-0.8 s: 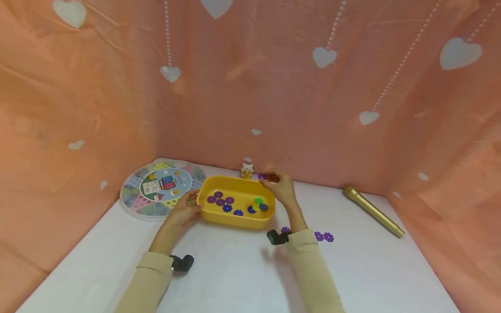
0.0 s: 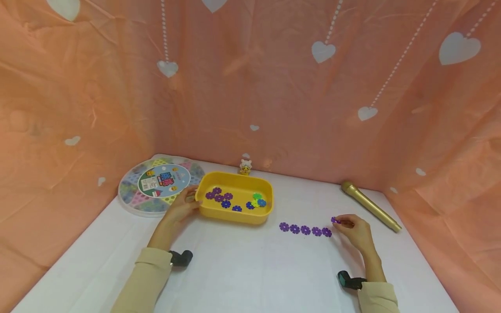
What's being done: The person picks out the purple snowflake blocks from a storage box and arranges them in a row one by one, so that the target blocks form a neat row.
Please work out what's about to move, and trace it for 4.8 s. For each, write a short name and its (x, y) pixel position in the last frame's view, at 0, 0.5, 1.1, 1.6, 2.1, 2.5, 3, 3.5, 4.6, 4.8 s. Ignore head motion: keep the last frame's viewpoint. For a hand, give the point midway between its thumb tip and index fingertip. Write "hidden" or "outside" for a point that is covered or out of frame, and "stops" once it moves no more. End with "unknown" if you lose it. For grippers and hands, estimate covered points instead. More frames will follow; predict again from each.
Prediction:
purple snowflake block: (334, 220) (338, 233) stops
right hand: (333, 222) (336, 235) (327, 218) (267, 176) (231, 181) (228, 186) (223, 198) (223, 199) (227, 198) (228, 193)

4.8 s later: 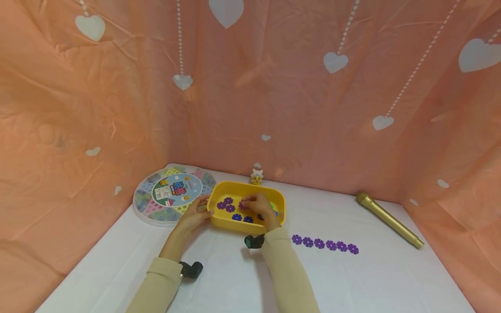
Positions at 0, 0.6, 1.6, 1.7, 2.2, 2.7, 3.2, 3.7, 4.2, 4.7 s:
purple snowflake block: (242, 205) (284, 194) (368, 248) stops
right hand: (239, 202) (283, 190) (365, 246) (366, 247) (360, 251) (330, 210) (265, 185) (234, 191) (226, 205) (226, 210)

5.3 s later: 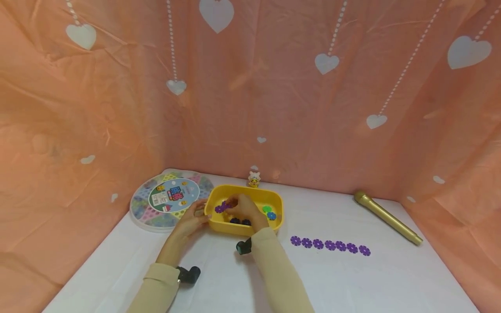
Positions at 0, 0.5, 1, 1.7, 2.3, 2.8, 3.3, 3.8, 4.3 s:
purple snowflake block: (229, 206) (263, 186) (327, 201) (377, 242) (375, 248) stops
right hand: (223, 208) (259, 187) (324, 203) (371, 243) (370, 249) (345, 209) (276, 186) (239, 188) (224, 197)

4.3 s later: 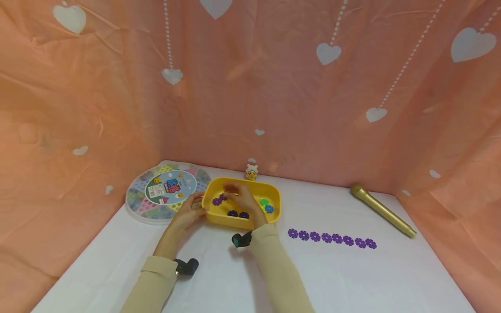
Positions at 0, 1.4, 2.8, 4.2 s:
purple snowflake block: (217, 202) (225, 207) (369, 218) hidden
right hand: (222, 190) (219, 207) (367, 215) (350, 205)

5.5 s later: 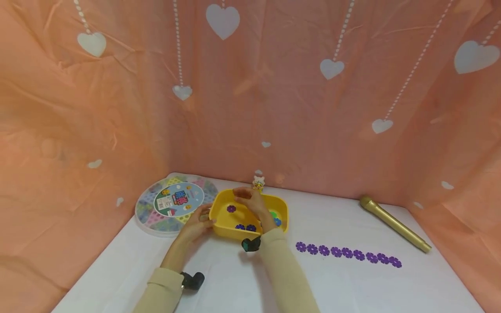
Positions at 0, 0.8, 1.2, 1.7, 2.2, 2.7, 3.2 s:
purple snowflake block: (231, 209) (231, 209) (232, 214) (232, 211) (243, 193) (301, 196) (368, 228)
right hand: (232, 194) (225, 212) (226, 214) (226, 213) (238, 194) (295, 197) (357, 224)

